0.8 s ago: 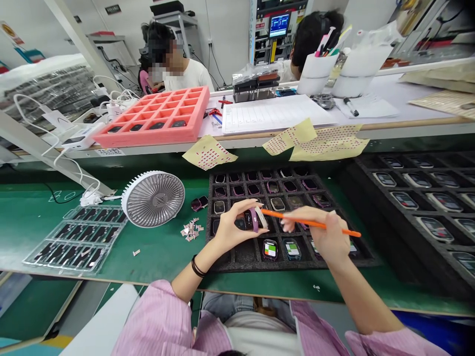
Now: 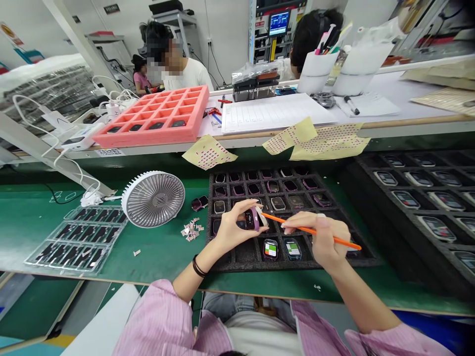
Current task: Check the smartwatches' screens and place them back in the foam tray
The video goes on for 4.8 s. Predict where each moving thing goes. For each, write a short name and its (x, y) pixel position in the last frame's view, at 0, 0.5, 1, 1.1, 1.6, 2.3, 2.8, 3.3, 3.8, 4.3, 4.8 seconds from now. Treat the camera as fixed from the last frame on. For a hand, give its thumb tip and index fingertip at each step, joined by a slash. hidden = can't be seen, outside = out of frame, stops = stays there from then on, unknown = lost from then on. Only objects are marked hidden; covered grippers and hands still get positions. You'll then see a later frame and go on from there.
orange stick tool: (310, 230) (306, 231) (278, 216) (281, 220) (355, 214) (306, 240) (307, 228) (271, 199) stops
purple smartwatch: (252, 219) (252, 219) (254, 222) (254, 226) (222, 248) stops
silver smartwatch: (262, 217) (261, 216) (263, 221) (265, 225) (333, 217) stops
purple smartwatch with lit screen: (271, 248) (271, 248) (271, 248) (271, 248) (271, 248) (272, 249) (261, 217) (242, 205) (243, 206) (245, 207) (247, 205)
blue smartwatch with lit screen: (293, 248) (293, 248) (293, 248) (293, 248) (293, 248) (292, 249) (296, 236) (261, 205) (260, 203) (263, 204) (263, 201)
left hand: (267, 230)/(257, 201) (267, 230)/(259, 203) (265, 232)/(262, 209) (269, 239)/(264, 212) (228, 253)/(231, 234) (270, 258)/(270, 241) (268, 232)/(261, 212) (241, 200)/(244, 198) (249, 208)/(247, 202) (245, 205)/(248, 201) (247, 207)/(251, 199)
right hand: (314, 219)/(284, 227) (310, 217)/(280, 228) (264, 220)/(278, 226) (264, 223)/(280, 229) (332, 212)/(349, 224) (294, 240)/(292, 240) (294, 226)/(291, 227) (262, 209)/(261, 200) (266, 207)/(262, 202) (266, 206)/(263, 202) (270, 205)/(265, 199)

